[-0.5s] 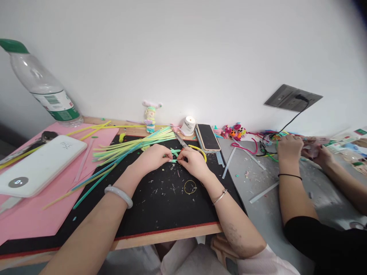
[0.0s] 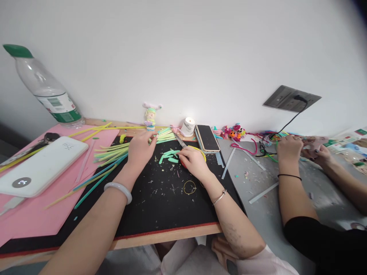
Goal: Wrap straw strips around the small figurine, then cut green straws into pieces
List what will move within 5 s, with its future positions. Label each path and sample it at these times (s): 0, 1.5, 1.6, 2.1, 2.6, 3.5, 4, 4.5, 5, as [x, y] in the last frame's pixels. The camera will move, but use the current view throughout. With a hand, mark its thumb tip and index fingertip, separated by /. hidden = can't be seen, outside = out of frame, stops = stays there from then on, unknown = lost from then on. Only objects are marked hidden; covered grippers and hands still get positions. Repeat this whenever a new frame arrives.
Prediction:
long mint-green pipe cleaner: hidden [177, 140] [179, 140] [190, 137] [198, 136] [193, 158] stops
short mint-green pipe cleaner piece: [173, 160] [173, 160] [173, 160] [173, 160] [173, 160] [173, 160] [173, 160] [173, 158] [163, 158]
left hand: [157, 138]/[159, 136] [153, 139]/[157, 136] [151, 138]/[155, 136] [148, 137]/[152, 135] [154, 136]/[157, 134] [167, 144]/[170, 138] [169, 147]/[174, 148] [173, 157]/[175, 157] [167, 147]/[168, 145]
right hand: [180, 155]/[176, 156] [200, 139]/[196, 139] [204, 137]/[200, 138] [223, 134]/[219, 136] [232, 135]/[231, 140] [228, 136]/[227, 140] [226, 136]/[224, 139] stops

